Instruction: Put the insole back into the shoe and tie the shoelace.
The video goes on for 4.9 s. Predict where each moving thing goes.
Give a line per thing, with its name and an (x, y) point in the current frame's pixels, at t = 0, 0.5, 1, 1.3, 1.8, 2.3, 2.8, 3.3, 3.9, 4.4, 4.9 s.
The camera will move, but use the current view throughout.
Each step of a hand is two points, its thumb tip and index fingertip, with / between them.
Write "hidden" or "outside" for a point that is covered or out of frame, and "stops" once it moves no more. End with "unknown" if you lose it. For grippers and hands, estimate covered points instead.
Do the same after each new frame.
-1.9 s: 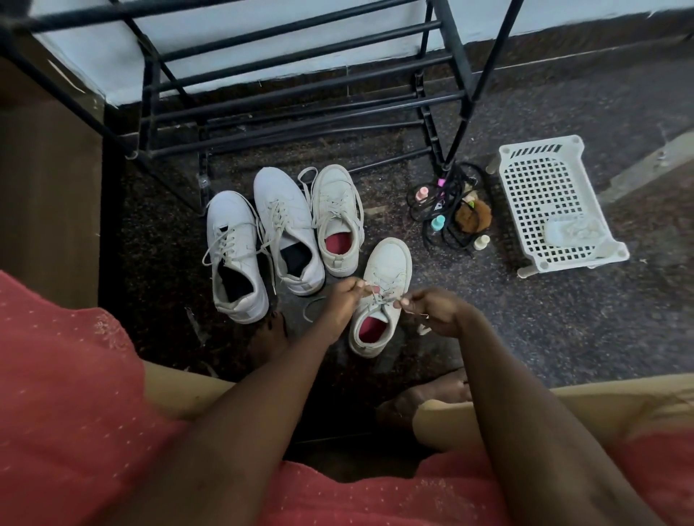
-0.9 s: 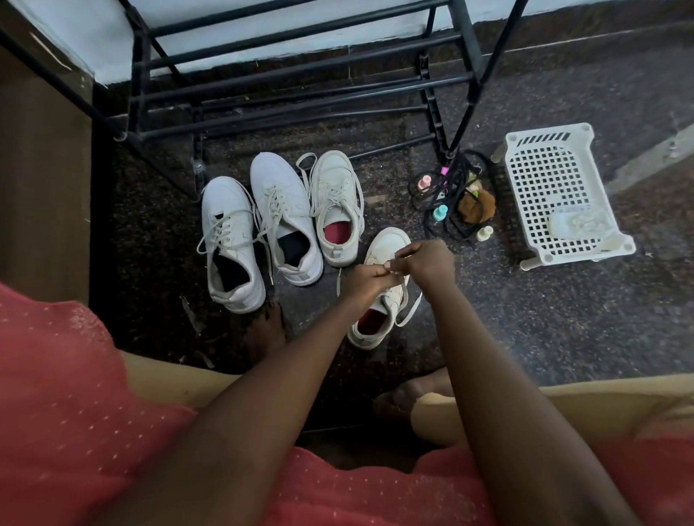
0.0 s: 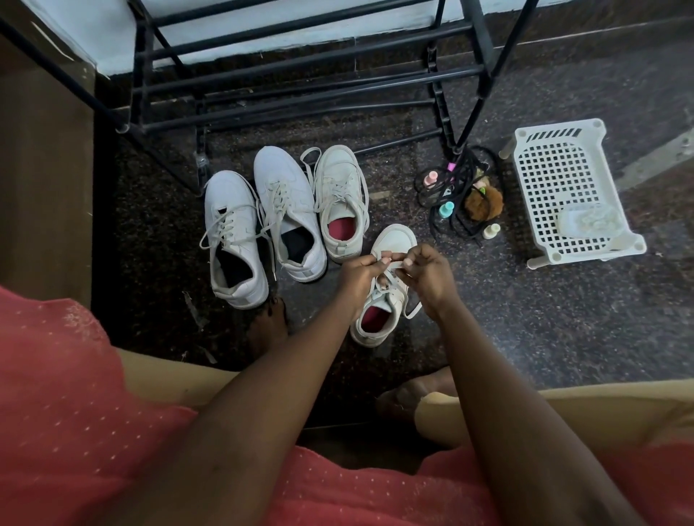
cream sneaker with pink insole: (384, 285) (384, 286) (386, 285) (386, 284) (385, 283) (393, 286) (395, 282) (393, 198) stops
cream sneaker with pink insole: (342, 203) (342, 203) (342, 203) (342, 203) (342, 203) (342, 203) (342, 203) (342, 203) (341, 198) (350, 236) (361, 287)
left hand: (390, 264)/(394, 259) (387, 265)/(377, 255) (375, 279)/(373, 281) (381, 287)/(372, 260) (361, 273)/(365, 273) (346, 285)/(348, 291) (369, 315)/(368, 289) (392, 230)/(384, 217) (342, 235)/(336, 236) (353, 283)/(351, 289) (332, 302)/(332, 311)
right hand: (407, 269)/(408, 264) (397, 270)/(392, 275) (393, 277)/(388, 273) (395, 282)/(386, 282) (420, 282)/(412, 283) (442, 283)/(433, 281) (390, 306)/(412, 292) (423, 211)/(417, 204) (368, 242)/(354, 213) (363, 290)/(364, 283) (390, 313)/(386, 319)

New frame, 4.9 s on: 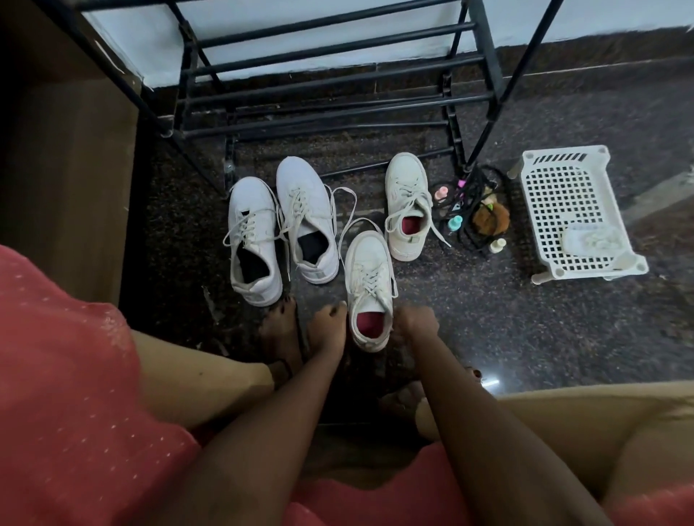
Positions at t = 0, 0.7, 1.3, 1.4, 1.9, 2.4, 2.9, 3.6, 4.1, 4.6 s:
cream sneaker with pink insole: (370, 291) (367, 292) (367, 294) (367, 294) (367, 300) (364, 308) (377, 295) (379, 288) (380, 288) (382, 280)
left hand: (342, 303)/(341, 312) (343, 296)/(354, 297) (354, 301)/(356, 305) (355, 300)/(356, 304) (361, 276)/(366, 280) (382, 217)/(380, 227) (401, 138)/(401, 155) (379, 168)/(372, 134) (360, 134)/(381, 139) (355, 252)/(334, 244)
right hand: (396, 316)/(392, 323) (402, 301)/(399, 303) (396, 304)/(393, 306) (395, 303)/(391, 305) (371, 274)/(367, 282) (383, 206)/(390, 222) (400, 119)/(392, 121) (406, 154)/(398, 165) (422, 157)/(410, 159) (426, 238)/(435, 228)

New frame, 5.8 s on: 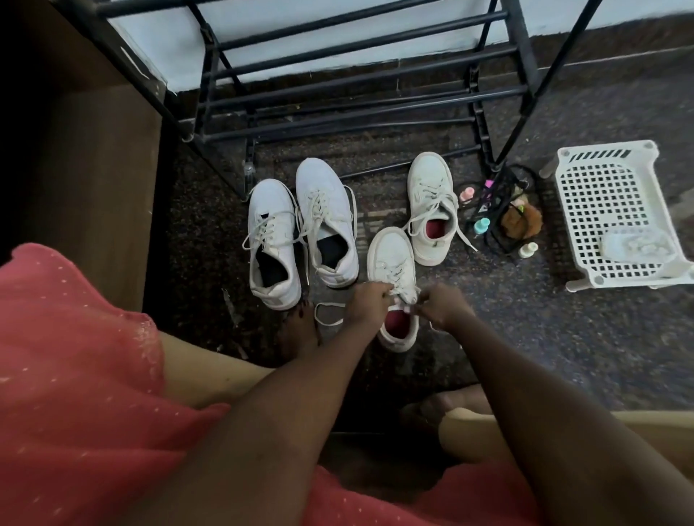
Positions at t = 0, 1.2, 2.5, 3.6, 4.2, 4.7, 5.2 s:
left hand: (395, 297)/(389, 286) (386, 307)/(385, 298) (399, 275)/(399, 271) (396, 277)/(399, 280) (399, 285)/(377, 258) (391, 292)/(398, 265) (357, 279)/(366, 292)
right hand: (406, 306)/(416, 305) (417, 304)/(409, 300) (407, 278)/(397, 274) (404, 283)/(405, 278) (405, 280)/(400, 278) (408, 287)/(402, 290) (442, 295)/(433, 295)

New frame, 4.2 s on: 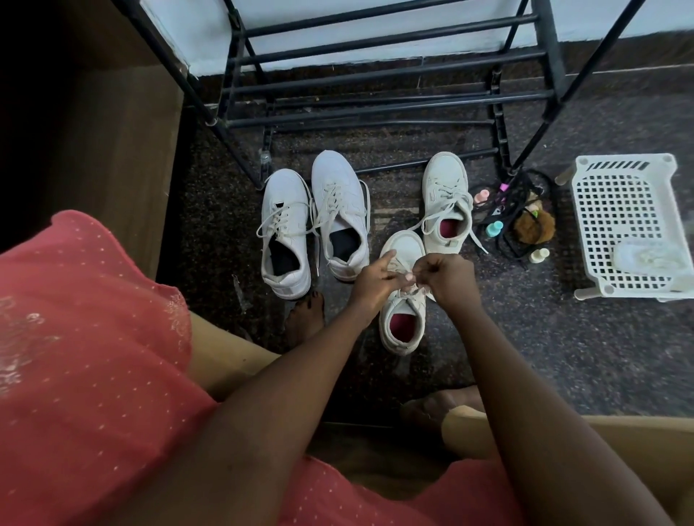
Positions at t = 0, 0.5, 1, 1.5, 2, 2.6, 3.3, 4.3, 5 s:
cream sneaker with pink insole: (402, 293) (402, 293) (403, 291) (401, 288) (401, 287) (393, 193) (380, 221) stops
white sneaker with black insole: (340, 215) (340, 215) (340, 215) (340, 215) (340, 215) (340, 215) (339, 214) (351, 292) (349, 295)
left hand: (411, 281)/(390, 254) (403, 287)/(412, 261) (370, 272)/(378, 286) (352, 287)/(361, 293) (397, 331)/(388, 309) (399, 242)/(387, 218) (345, 266)/(339, 261) (347, 306)/(343, 306) (337, 305)/(340, 306)
right hand: (418, 276)/(414, 274) (420, 283)/(415, 286) (454, 294)/(444, 293) (468, 294)/(460, 296) (405, 334)/(415, 335) (408, 246)/(407, 235) (349, 269)/(353, 252) (346, 301)/(351, 303) (357, 302)/(358, 297)

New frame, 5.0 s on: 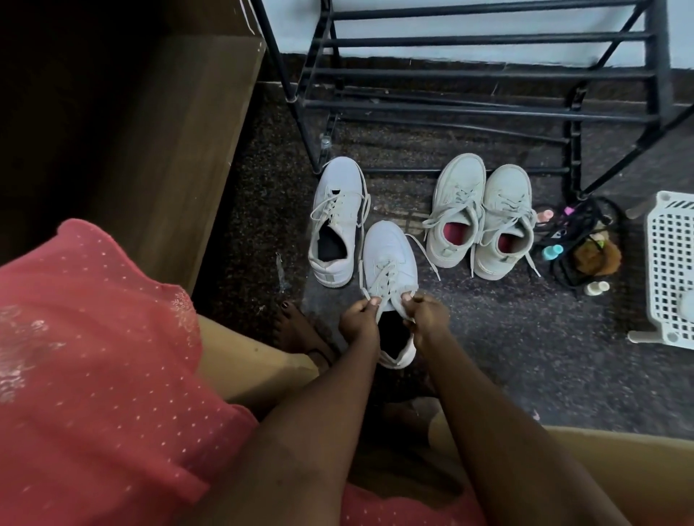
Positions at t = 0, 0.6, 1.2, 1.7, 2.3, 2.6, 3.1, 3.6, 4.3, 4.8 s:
white sneaker with black insole: (390, 293) (388, 299) (392, 319) (388, 332) (385, 328) (384, 325) (386, 322) (388, 313) (389, 298) (390, 295)
left hand: (377, 301)/(380, 302) (377, 269)/(387, 271) (394, 233)/(400, 234) (416, 223)/(412, 233) (394, 228)/(369, 201) (385, 225)/(400, 183) (377, 193)/(398, 211) (356, 241)/(349, 235) (299, 279)/(296, 271) (384, 296)/(382, 293)
right hand: (400, 302)/(403, 297) (402, 287)/(397, 288) (399, 243)/(410, 275) (398, 200)/(397, 207) (406, 221)/(397, 227) (419, 225)/(403, 228) (445, 216)/(435, 217) (422, 274)/(437, 273) (493, 292)/(501, 291) (420, 298)/(416, 296)

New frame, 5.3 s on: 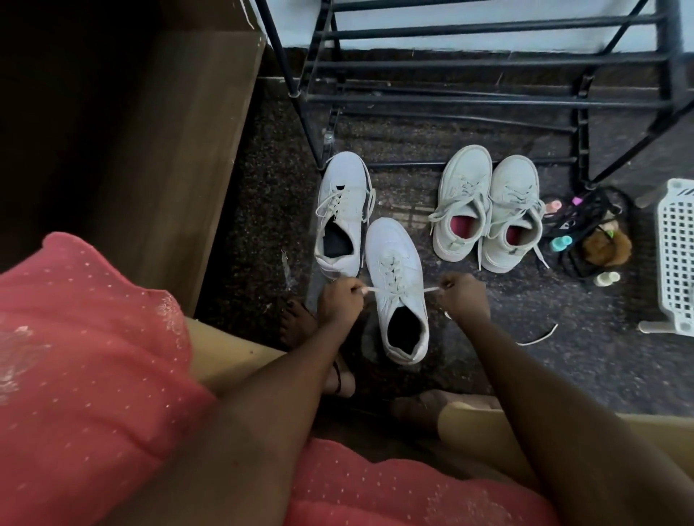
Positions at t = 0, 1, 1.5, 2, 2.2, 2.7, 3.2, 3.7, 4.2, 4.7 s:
left hand: (362, 288)/(365, 289) (380, 298)/(383, 301) (368, 295)/(372, 300) (383, 279)/(385, 290) (390, 263)/(402, 276) (404, 268)/(406, 270) (409, 277)/(405, 286) (400, 271)/(406, 276) (398, 273)/(392, 265) (399, 283)/(388, 268)
right hand: (443, 293)/(434, 289) (435, 297)/(423, 295) (437, 294)/(426, 292) (439, 296)/(436, 301) (426, 285)/(418, 285) (407, 270)/(408, 266) (408, 270)/(410, 257) (414, 281)/(412, 279) (403, 274)/(400, 273) (405, 279)/(398, 280)

